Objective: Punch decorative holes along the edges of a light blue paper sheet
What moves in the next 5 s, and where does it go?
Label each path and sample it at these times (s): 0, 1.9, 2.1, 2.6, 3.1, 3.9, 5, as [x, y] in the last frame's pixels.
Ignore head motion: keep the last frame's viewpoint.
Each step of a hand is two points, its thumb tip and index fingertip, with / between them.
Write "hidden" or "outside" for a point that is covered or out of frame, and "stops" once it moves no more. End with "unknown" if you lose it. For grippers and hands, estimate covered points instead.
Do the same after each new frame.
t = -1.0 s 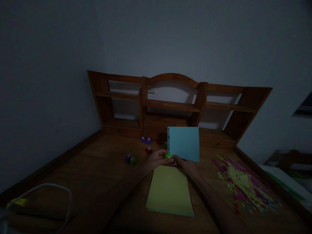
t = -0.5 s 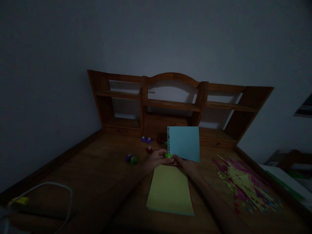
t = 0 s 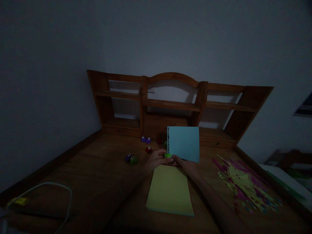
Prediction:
light blue paper sheet: [183, 143] [189, 141] [184, 142] [176, 142] [170, 138] [171, 137] [173, 146]
green craft punch: [168, 155] [165, 156] [156, 154] hidden hidden [158, 155] hidden
left hand: [172, 160]/[170, 156] [167, 152]/[168, 155] [161, 145]/[161, 151] [168, 151]/[167, 154] [169, 152]/[166, 158] [164, 153]/[163, 152] unknown
right hand: [176, 155]/[175, 163] [180, 152]/[181, 160] [178, 154]/[178, 160] [176, 155]/[175, 159] [179, 151]/[179, 155] [181, 150]/[180, 153] [183, 149]/[182, 152]

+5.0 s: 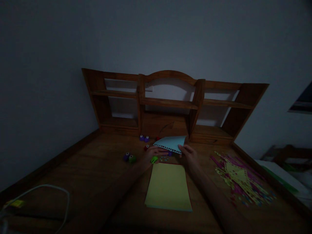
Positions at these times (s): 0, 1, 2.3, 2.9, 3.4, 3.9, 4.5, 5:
light blue paper sheet: [171, 144] [167, 137] [163, 133] [165, 135] [167, 137] [170, 138] [187, 133] [186, 133]
green craft punch: hidden [155, 159] [154, 157] [153, 158] [154, 161] [155, 162] [160, 159] [163, 157]
right hand: [181, 146]/[180, 150] [179, 148]/[177, 150] [179, 148]/[177, 148] [183, 145]/[180, 146] [187, 144]/[184, 145] [175, 151]/[174, 155] [187, 144]/[186, 151] [186, 144]/[184, 149]

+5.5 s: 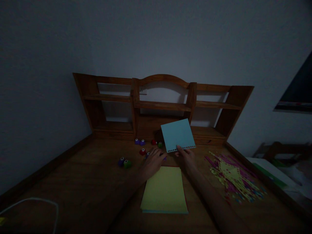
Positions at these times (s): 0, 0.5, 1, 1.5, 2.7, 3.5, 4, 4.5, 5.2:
light blue paper sheet: [177, 135] [180, 136] [177, 136] [177, 136] hidden [174, 140] [170, 142] [174, 139] [175, 143]
purple craft punch: [160, 150] [155, 145] [157, 149] [158, 150] [159, 150] [159, 150] [157, 149] [158, 150] [157, 152]
left hand: [164, 160]/[169, 156] [157, 147]/[158, 142] [158, 147]/[160, 144] [161, 153]/[160, 147] [162, 155]/[160, 149] [162, 154]/[161, 149] [160, 151]/[160, 147] [160, 150]/[160, 149] [160, 148]/[158, 149]

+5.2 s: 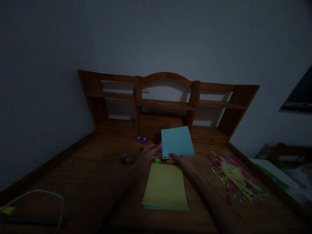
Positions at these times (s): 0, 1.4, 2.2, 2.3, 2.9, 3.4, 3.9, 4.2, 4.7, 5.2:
left hand: [162, 146]/[160, 147] [166, 155]/[164, 150] [166, 154]/[166, 153] [167, 153]/[167, 153] [167, 154]/[168, 153] [167, 154]/[166, 153] [166, 153]/[166, 152] [164, 150]/[165, 151] stops
right hand: [170, 154]/[169, 154] [172, 151]/[172, 154] [172, 152]/[173, 147] [172, 152]/[173, 149] [171, 152]/[171, 153] [171, 153]/[171, 150] [171, 151]/[171, 155] [172, 151]/[170, 156] stops

